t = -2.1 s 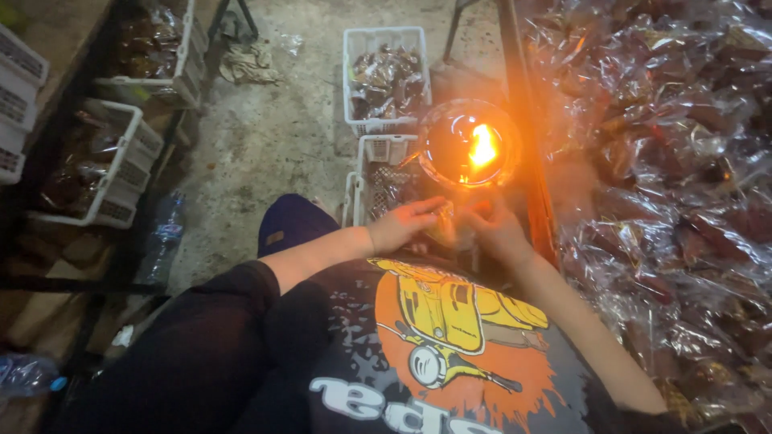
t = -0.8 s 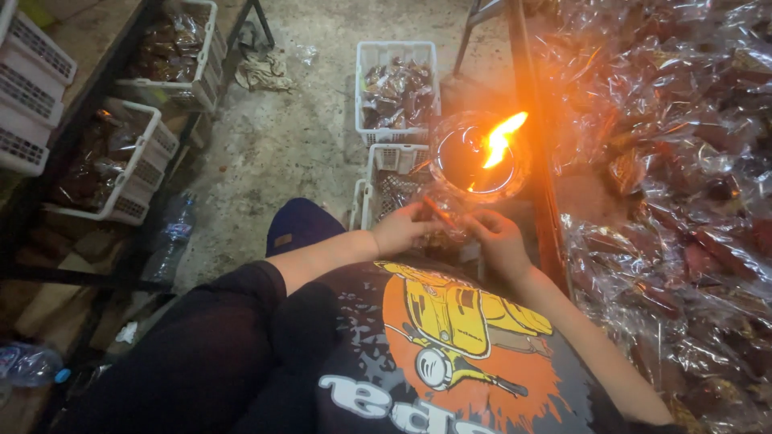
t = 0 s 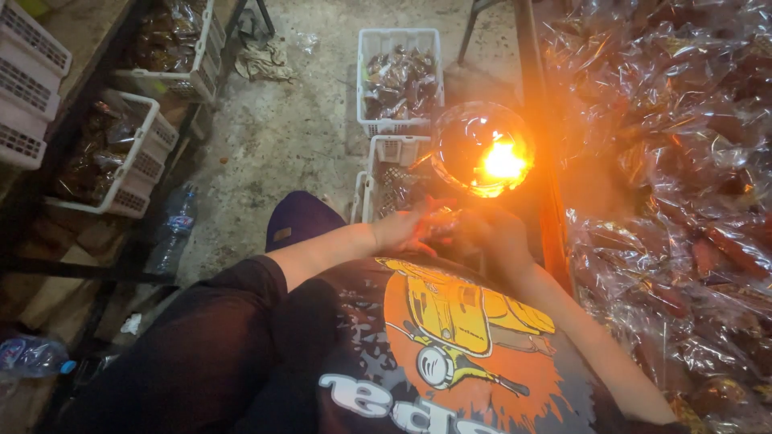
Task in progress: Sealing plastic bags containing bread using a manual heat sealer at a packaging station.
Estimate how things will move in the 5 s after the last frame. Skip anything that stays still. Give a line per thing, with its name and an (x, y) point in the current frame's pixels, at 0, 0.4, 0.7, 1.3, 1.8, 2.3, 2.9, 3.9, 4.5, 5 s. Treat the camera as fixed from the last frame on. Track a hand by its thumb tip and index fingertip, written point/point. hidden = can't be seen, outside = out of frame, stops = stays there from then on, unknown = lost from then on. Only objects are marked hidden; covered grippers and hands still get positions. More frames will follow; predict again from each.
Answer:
clear plastic bag of bread: (440, 224) (444, 217) (450, 221) (445, 217) (438, 214) (446, 224) (448, 225) (464, 204) (449, 218) hidden
left hand: (434, 203)/(448, 208) (437, 209)/(435, 201) (441, 203)/(438, 203) (434, 209)/(432, 200) (440, 219)/(432, 199) (436, 211)/(432, 210) (443, 222)/(440, 193) (470, 191)/(471, 211) (451, 218)/(450, 199) (372, 236)/(364, 217)
right hand: (462, 214)/(465, 225) (455, 210)/(469, 215) (470, 207)/(479, 212) (455, 217)/(464, 216) (446, 215)/(458, 210) (473, 226)/(478, 215) (471, 221)/(471, 219) (507, 188)/(508, 187) (455, 220)/(457, 230) (671, 182)/(726, 161)

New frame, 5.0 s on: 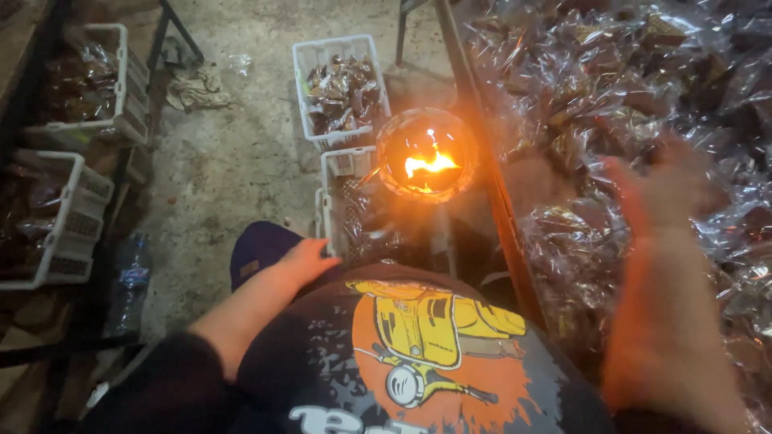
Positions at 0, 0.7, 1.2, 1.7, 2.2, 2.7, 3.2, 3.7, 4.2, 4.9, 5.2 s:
clear plastic bag of bread: hidden (634, 165) (632, 162) (554, 154) (424, 231) (430, 237) (419, 239) (428, 223) (442, 225) (414, 232) hidden
left hand: (340, 257)/(329, 238) (297, 261)/(291, 250) (296, 260)/(290, 248) (354, 207)/(383, 220) (417, 230)/(407, 210) (411, 230)/(407, 235) (406, 225)/(405, 213) (439, 218)/(431, 225) (450, 232)/(442, 235) (414, 224)/(401, 217) (408, 230)/(400, 224)
right hand: (607, 161)/(651, 135) (601, 190)/(609, 176) (604, 179)/(625, 164) (586, 143)/(575, 154) (432, 225)/(435, 224) (445, 213)/(452, 207) (437, 225)/(439, 224) (485, 191)/(482, 193) (457, 202)/(452, 205) (453, 211)/(458, 220) (556, 206)/(569, 181)

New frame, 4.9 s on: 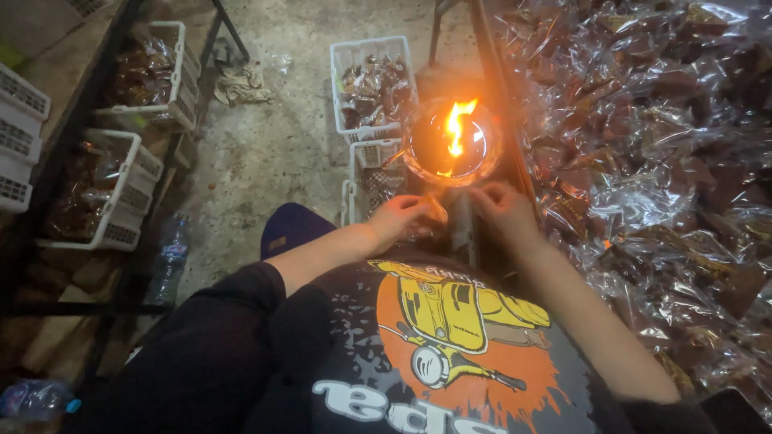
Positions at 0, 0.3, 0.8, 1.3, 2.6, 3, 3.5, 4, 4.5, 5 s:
clear plastic bag of bread: hidden (591, 175) (513, 172) (439, 212) (447, 212) (435, 214) (442, 213) (445, 202) (454, 216) (443, 223)
left hand: (431, 204)/(421, 200) (425, 212)/(419, 208) (434, 204)/(428, 172) (426, 201)/(418, 184) (423, 200)/(423, 202) (419, 194)/(417, 192) (449, 240)/(438, 210) (445, 196)/(437, 191) (456, 212)/(446, 199) (437, 210)/(435, 201)
right hand: (469, 189)/(475, 200) (577, 195)/(593, 171) (509, 181)/(523, 153) (456, 200)/(462, 198) (476, 191)/(480, 183) (465, 201)/(466, 198) (478, 179)/(474, 185) (520, 171)/(512, 170) (473, 182)/(465, 187) (463, 196)/(459, 202)

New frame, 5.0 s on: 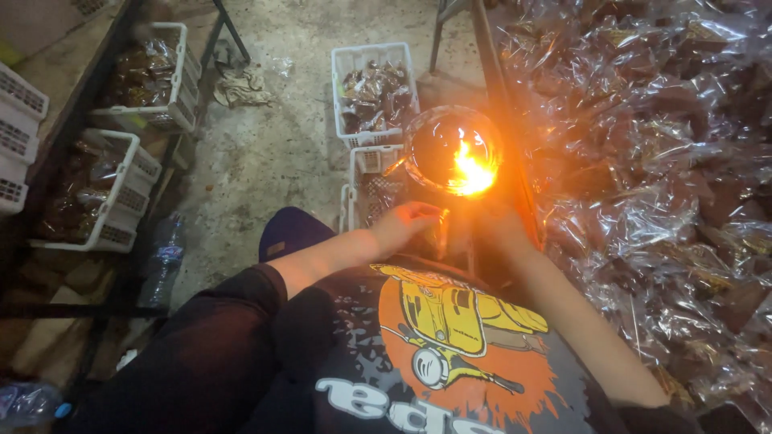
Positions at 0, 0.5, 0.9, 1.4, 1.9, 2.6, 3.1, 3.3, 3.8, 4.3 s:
clear plastic bag of bread: hidden (585, 174) (573, 170) (498, 188) (444, 227) (446, 227) (445, 223) (443, 210) (446, 196) (436, 219)
left hand: (437, 215)/(435, 206) (422, 223)/(423, 220) (427, 219)/(427, 215) (429, 219)/(433, 204) (434, 225)/(430, 215) (425, 239)/(436, 217) (449, 240)/(443, 222) (450, 206)/(446, 206) (458, 194)/(453, 214) (430, 212)/(424, 192)
right hand: (464, 203)/(460, 209) (582, 197)/(586, 167) (564, 179)/(582, 165) (467, 181)/(489, 169) (450, 186)/(451, 183) (454, 212)/(459, 207) (459, 190)/(458, 199) (516, 195)/(514, 200) (474, 189)/(466, 196) (435, 214)/(438, 222)

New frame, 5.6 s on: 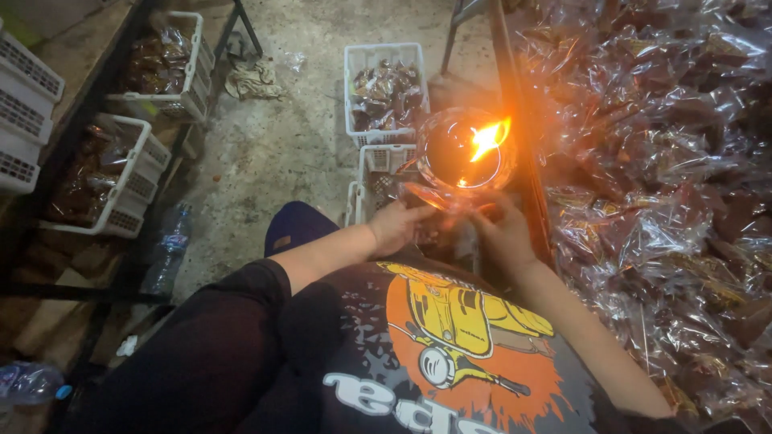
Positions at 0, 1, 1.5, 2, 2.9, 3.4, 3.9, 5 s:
clear plastic bag of bread: (448, 212) (441, 213) (443, 213) (451, 218) (452, 219) (454, 203) (463, 224) hidden
left hand: (438, 207)/(437, 203) (434, 196)/(432, 198) (434, 203)/(431, 188) (433, 209)/(428, 212) (467, 241)/(451, 218) (457, 199)/(457, 210) (470, 226)/(466, 218) (430, 223)/(428, 215)
right hand: (465, 211)/(469, 197) (464, 209)/(472, 208) (450, 213)/(462, 205) (492, 199)/(515, 177) (489, 190)/(488, 195) (493, 183)/(489, 187) (480, 195)/(474, 200) (554, 211)/(556, 185)

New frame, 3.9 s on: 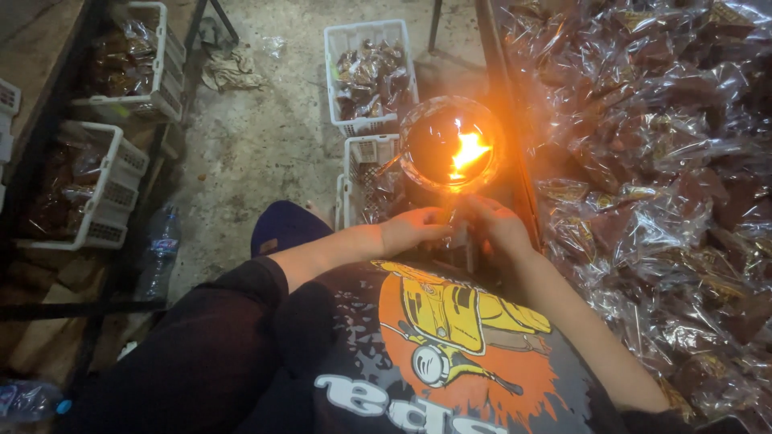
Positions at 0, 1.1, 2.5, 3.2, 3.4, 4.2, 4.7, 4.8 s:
clear plastic bag of bread: hidden (561, 171) (422, 214) (420, 213) (428, 217) (428, 221) (436, 214) (439, 207)
left hand: (460, 226)/(457, 216) (421, 222)/(418, 212) (426, 221)/(416, 204) (420, 216)/(419, 195) (414, 210)/(419, 203) (421, 206)/(413, 203) (457, 213)/(444, 224) (453, 200)/(451, 210)
right hand: (468, 196)/(463, 199) (549, 201)/(551, 173) (444, 211)/(454, 205) (434, 217)/(446, 214) (428, 222)/(439, 225) (451, 214)/(459, 216) (510, 181)/(504, 186) (504, 182)/(502, 186)

